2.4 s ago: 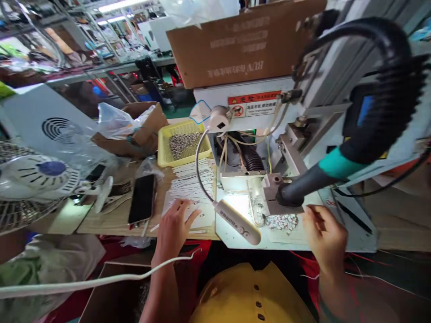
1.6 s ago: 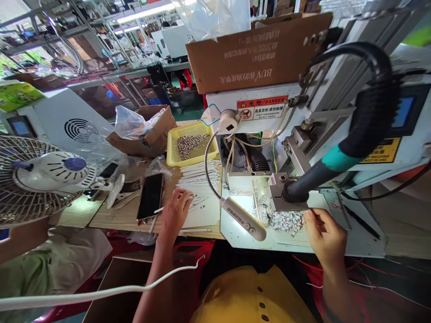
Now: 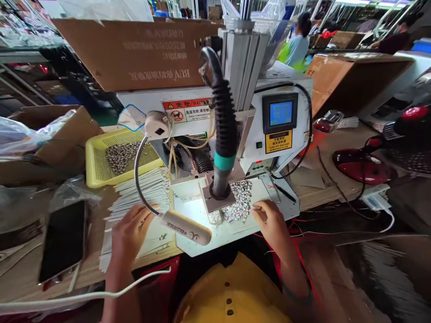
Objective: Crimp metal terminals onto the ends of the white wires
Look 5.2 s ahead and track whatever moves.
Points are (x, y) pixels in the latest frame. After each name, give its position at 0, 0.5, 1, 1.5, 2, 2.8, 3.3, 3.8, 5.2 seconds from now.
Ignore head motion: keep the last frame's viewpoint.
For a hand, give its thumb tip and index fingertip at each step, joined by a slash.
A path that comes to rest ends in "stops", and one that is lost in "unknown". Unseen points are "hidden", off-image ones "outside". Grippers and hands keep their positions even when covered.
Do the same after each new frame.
white wire: (154, 212) (197, 215) (210, 218) (212, 218) (212, 219) (155, 240) hidden hidden hidden
white wire: hidden hidden hidden hidden hidden hidden hidden (148, 214) (211, 219)
small metal terminal: (253, 208) (248, 197) (224, 213) hidden hidden hidden hidden hidden hidden
small metal terminal: hidden hidden hidden hidden hidden hidden (247, 207) (246, 210) (219, 217)
left hand: (150, 214)/(158, 209) (187, 217)/(197, 217) (207, 217)/(212, 219) (207, 214)/(206, 225) (206, 216)/(199, 230) (156, 243)/(156, 234) (158, 214)/(161, 213) (146, 218)/(154, 213) (206, 216)/(203, 230)
right hand: (254, 210)/(254, 210) (251, 203)/(254, 207) (225, 209)/(225, 218) (218, 211)/(226, 219) (220, 213)/(225, 218) (249, 209)/(250, 210) (248, 211)/(248, 208) (246, 213)/(247, 214) (218, 211)/(227, 221)

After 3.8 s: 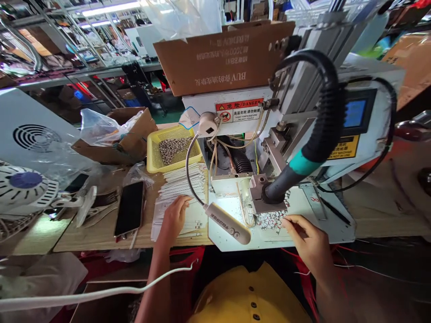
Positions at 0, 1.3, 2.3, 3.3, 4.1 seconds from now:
white wire: (188, 201) (243, 219) (243, 218) (188, 201) hidden
small metal terminal: (283, 218) (253, 218) hidden hidden hidden
left hand: (186, 204)/(192, 201) (239, 214)/(235, 227) (238, 215)/(238, 228) (188, 200)/(192, 198) (191, 206)/(195, 206)
right hand: (284, 222)/(284, 223) (253, 212)/(261, 224) (256, 215)/(259, 225) (294, 218)/(291, 219) (290, 220)/(292, 218)

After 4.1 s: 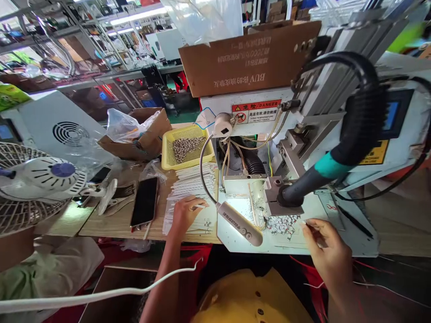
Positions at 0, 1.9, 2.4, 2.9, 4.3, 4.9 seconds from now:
white wire: (198, 206) (255, 221) (254, 221) hidden (202, 223) hidden
left hand: (202, 203)/(206, 203) (249, 216)/(251, 224) (249, 217)/(243, 227) unknown
right hand: (305, 227)/(307, 224) (266, 216)/(270, 224) (266, 217)/(272, 227) (265, 216)/(272, 226) (301, 215)/(299, 214) (299, 220)/(293, 218)

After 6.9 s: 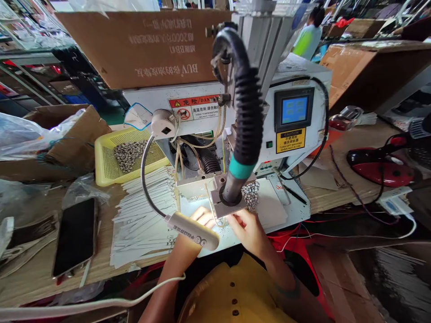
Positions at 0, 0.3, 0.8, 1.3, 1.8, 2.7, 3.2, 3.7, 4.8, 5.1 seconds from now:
white wire: (218, 222) (157, 228) hidden hidden hidden hidden hidden hidden hidden hidden
white wire: hidden hidden hidden (137, 211) (189, 210) (206, 217) (218, 221) (181, 231) hidden hidden
small metal terminal: hidden hidden (259, 203) (250, 210) (245, 212) (227, 218) hidden hidden hidden hidden
left hand: (208, 221)/(208, 231) (155, 233)/(160, 227) (153, 211)/(158, 210) (143, 211)/(148, 208) (183, 214)/(191, 213) unknown
right hand: (228, 218)/(230, 227) (263, 202)/(261, 203) (257, 207)/(258, 204) (252, 210)/(251, 213) (246, 213)/(246, 220) (226, 213)/(232, 221) (227, 215)/(231, 219) (228, 233)/(230, 240) (230, 265)/(229, 267) (194, 293)/(186, 276)

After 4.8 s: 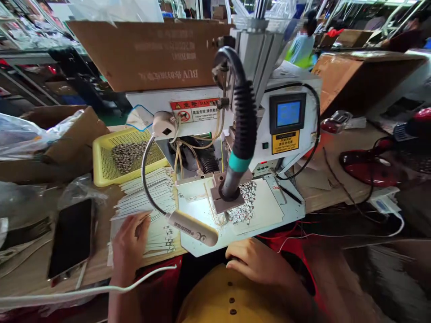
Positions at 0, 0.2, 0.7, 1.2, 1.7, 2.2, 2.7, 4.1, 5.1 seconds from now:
white wire: hidden (138, 220) (92, 228) (172, 226) (211, 221) (214, 220) (215, 218) (198, 219) hidden
small metal terminal: hidden hidden hidden hidden (248, 203) (239, 210) (226, 215) hidden hidden
left hand: (147, 219)/(149, 215) (144, 220)/(147, 216) (80, 239)/(90, 230) (171, 230)/(174, 232) (205, 223)/(213, 229) (207, 219)/(213, 226) (212, 215)/(214, 224) (191, 225)/(195, 233) (155, 214)/(161, 213)
right hand: (227, 264)/(226, 266) (192, 291)/(184, 275) (159, 264)/(156, 242) (221, 258)/(224, 266) (251, 203)/(249, 205) (239, 211)/(240, 216) (223, 211)/(230, 221) (236, 217)/(234, 224) (253, 208)/(250, 209)

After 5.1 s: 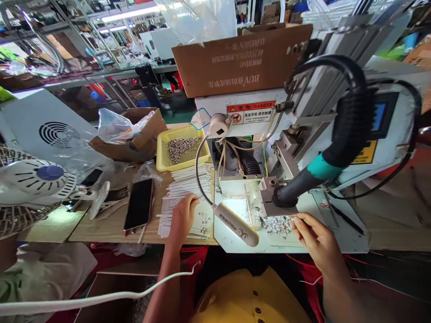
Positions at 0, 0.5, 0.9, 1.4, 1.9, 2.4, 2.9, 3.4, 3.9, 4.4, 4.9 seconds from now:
white wire: (194, 200) (206, 201) (225, 209) (251, 220) (251, 221) (249, 220) (184, 214) hidden hidden hidden hidden
white wire: hidden hidden hidden hidden hidden hidden hidden hidden (188, 199) (223, 204) (249, 218)
small metal terminal: (292, 217) (275, 219) (260, 218) hidden hidden hidden hidden hidden hidden hidden hidden
small metal terminal: hidden hidden hidden hidden hidden hidden hidden hidden (291, 214) (279, 216) (275, 213)
left hand: (196, 201)/(200, 201) (204, 204)/(210, 202) unknown
right hand: (293, 220)/(289, 220) (278, 221)/(276, 225) (260, 214)/(265, 225) (259, 216)/(266, 225) (259, 217)/(265, 223) (263, 218)/(268, 230) (245, 246)/(251, 260) (292, 230)/(291, 238) (294, 218)/(293, 217) (280, 218)/(280, 226) (275, 215)/(276, 221)

